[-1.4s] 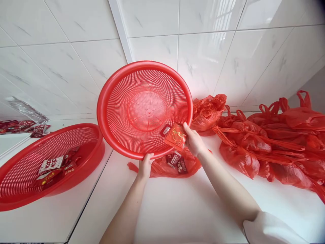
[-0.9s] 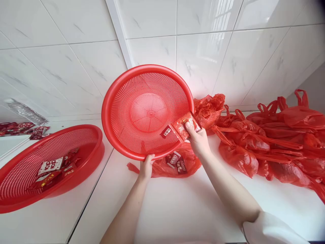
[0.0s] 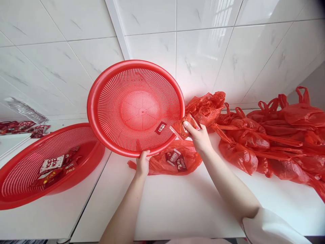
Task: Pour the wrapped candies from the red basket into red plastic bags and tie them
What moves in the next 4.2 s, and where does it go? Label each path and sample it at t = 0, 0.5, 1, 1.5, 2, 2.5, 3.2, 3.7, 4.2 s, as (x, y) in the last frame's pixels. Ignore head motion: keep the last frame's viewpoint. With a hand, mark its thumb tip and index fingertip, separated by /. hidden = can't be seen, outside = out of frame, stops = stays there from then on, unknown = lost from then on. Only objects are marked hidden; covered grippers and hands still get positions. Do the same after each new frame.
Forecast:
red plastic basket: (136, 108) (139, 109) (140, 110) (136, 108) (132, 108) (163, 113) (140, 112) (143, 107) (184, 65)
orange-red snack packet: (185, 127) (186, 129) (185, 133) (181, 139) (175, 153) hidden hidden (177, 158) (177, 158)
small dark red candy with white label: (161, 127) (162, 128) (163, 128) (161, 127) (159, 127) (176, 136) (172, 155) (166, 152) (166, 152)
white snack packet with red lettering: (52, 163) (52, 163) (52, 163) (52, 163) (52, 163) (52, 163) (52, 163) (52, 163) (47, 168)
left hand: (150, 150)/(149, 146) (151, 150)/(148, 143) (150, 150)/(149, 146) (149, 150)/(148, 147) (147, 149)/(143, 142) (159, 153)/(159, 151) (149, 148)/(149, 145) (145, 148)/(147, 144) (103, 167)/(77, 168)
right hand: (185, 123)/(184, 124) (185, 122)/(184, 121) (181, 127)/(180, 125) (175, 133)/(173, 133) (180, 141)/(179, 141) (170, 142)/(172, 132) (176, 160)/(180, 161) (179, 137)/(176, 126) (208, 120)/(213, 113)

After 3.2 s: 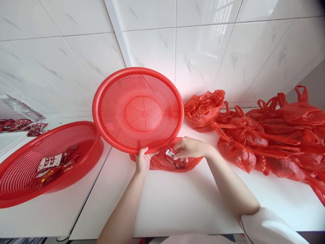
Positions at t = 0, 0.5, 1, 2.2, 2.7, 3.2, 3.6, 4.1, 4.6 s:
red plastic basket: (138, 110) (142, 104) (183, 62) (41, 211) (44, 176) (41, 166) stops
red plastic basket: (48, 163) (48, 163) (40, 166) hidden hidden (143, 122) stops
red plastic bag: (172, 160) (172, 160) (172, 160) (172, 160) (172, 160) (166, 159) (174, 155) (185, 168) (182, 152)
small dark red candy with white label: (171, 154) (165, 151) (165, 151) (165, 151) (165, 151) (164, 151) (163, 151) hidden hidden
white snack packet with red lettering: (50, 162) (50, 162) (42, 167) hidden hidden (142, 119) stops
left hand: (148, 147)/(148, 144) (144, 146)/(146, 143) (102, 165)/(75, 167) unknown
right hand: (175, 158)/(179, 159) (178, 135)/(174, 125) (207, 118)/(212, 111) (136, 186)/(130, 175) (86, 182)/(95, 162) (163, 152)/(159, 138) (210, 134)/(211, 136) (202, 124)/(191, 124) (177, 136)/(172, 140)

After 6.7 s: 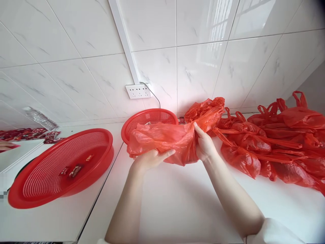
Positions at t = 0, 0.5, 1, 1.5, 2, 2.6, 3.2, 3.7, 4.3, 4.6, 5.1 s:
red plastic bag: (170, 142) (174, 156) (175, 154) (171, 164) (170, 159) (165, 148) (166, 157) (168, 156) (172, 159) (171, 155) (167, 145)
left hand: (168, 150)/(165, 143) (156, 133)/(154, 145) (180, 157)/(181, 150) (176, 144)/(181, 149) (170, 140)/(178, 139) (155, 130)/(163, 124) (162, 136)/(168, 127) (162, 137)/(171, 133) (166, 138)/(175, 141) (161, 135)/(168, 139) (139, 132)/(143, 143)
right hand: (194, 122)/(190, 124) (181, 129)/(179, 133) (176, 141)/(175, 147) (173, 157)/(176, 152) (182, 143)/(182, 144) (173, 154)/(178, 163) (178, 156)/(172, 130) (176, 152)/(171, 125) (176, 143)/(172, 146) (185, 132)/(188, 141) (200, 130)/(211, 138)

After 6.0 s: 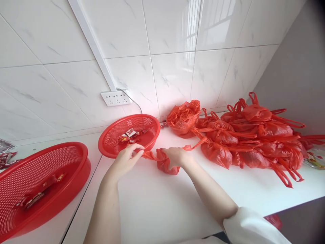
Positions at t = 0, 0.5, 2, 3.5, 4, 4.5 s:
red plastic bag: (168, 161) (212, 128) (222, 140) stops
red plastic bag: hidden hidden (202, 105) (163, 169) (155, 146) (166, 166)
bundle of crumpled red plastic bags: (183, 119) (183, 119) (187, 109) (180, 128) stops
left hand: (144, 150)/(145, 151) (144, 151)/(144, 151) (145, 158)/(147, 158) (130, 167)/(136, 164) (121, 148)/(145, 140) (144, 158)/(143, 159)
right hand: (167, 167)/(164, 158) (215, 128)/(213, 125) (212, 97)/(201, 96) (201, 137)/(200, 148) unknown

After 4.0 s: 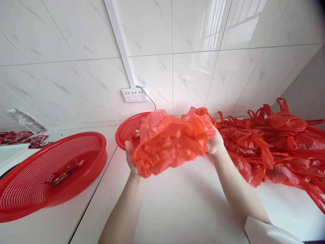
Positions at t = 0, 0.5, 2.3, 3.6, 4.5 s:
red plastic basket: (142, 130) (142, 130) (142, 130) (143, 134) (151, 119)
red plastic bag: (172, 144) (181, 165) (170, 170) (165, 178) (165, 175)
white snack packet with red lettering: (144, 128) (144, 128) (144, 128) (140, 127) (163, 141)
left hand: (141, 141)/(160, 137) (159, 154)/(157, 155) (163, 187)/(160, 181) (148, 154)/(150, 150) (156, 158)/(154, 151)

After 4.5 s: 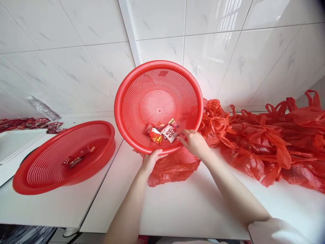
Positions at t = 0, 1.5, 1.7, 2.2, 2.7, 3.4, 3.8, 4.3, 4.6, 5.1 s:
red plastic basket: (158, 108) (161, 111) (167, 113) (153, 111) stops
white snack packet with red lettering: (170, 133) hidden hidden (171, 162) stops
red snack packet: hidden (165, 143) (167, 144) (177, 130) (180, 129) (191, 121) (190, 126) (193, 122) (192, 125) (188, 130)
left hand: (163, 149)/(161, 142) (162, 149)/(161, 141) (167, 150)/(167, 144) (158, 147)/(157, 141) stops
right hand: (178, 138)/(179, 135) (172, 148)/(168, 141) (167, 160)/(163, 140) (181, 131)/(179, 133) (185, 125)/(181, 129) (193, 120)/(189, 121) (191, 124)/(187, 124) (192, 123)/(190, 121) (190, 125)/(189, 120) (188, 127)/(184, 127)

